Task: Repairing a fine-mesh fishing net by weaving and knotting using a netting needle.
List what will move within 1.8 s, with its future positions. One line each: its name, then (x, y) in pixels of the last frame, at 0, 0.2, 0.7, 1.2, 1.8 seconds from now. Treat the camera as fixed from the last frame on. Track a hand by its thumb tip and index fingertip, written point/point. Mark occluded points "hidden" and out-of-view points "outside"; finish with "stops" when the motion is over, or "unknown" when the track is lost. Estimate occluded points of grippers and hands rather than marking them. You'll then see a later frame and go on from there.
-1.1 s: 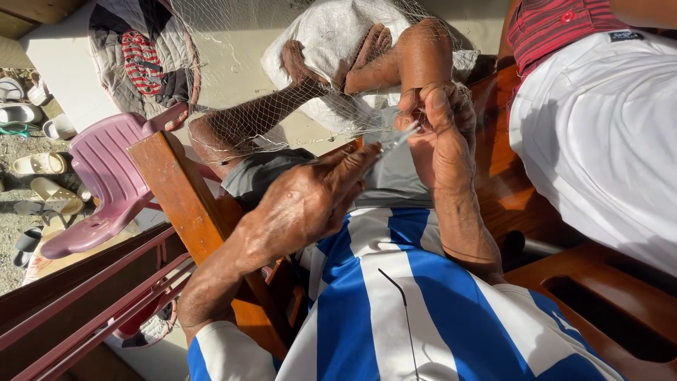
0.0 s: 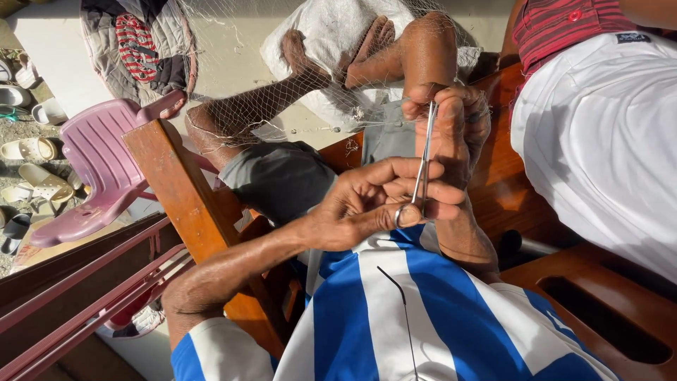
small metal scissors: (423, 167) (424, 162) (421, 155) (420, 155) (403, 176)
left hand: (414, 214)/(441, 171) (419, 207)/(444, 167) (417, 199)/(442, 157) (415, 197)/(440, 156) (406, 190)/(413, 159)
right hand: (456, 102)/(441, 99) (452, 103)/(437, 99) (449, 109)/(438, 105) (444, 107)/(436, 106) (461, 97)/(455, 96)

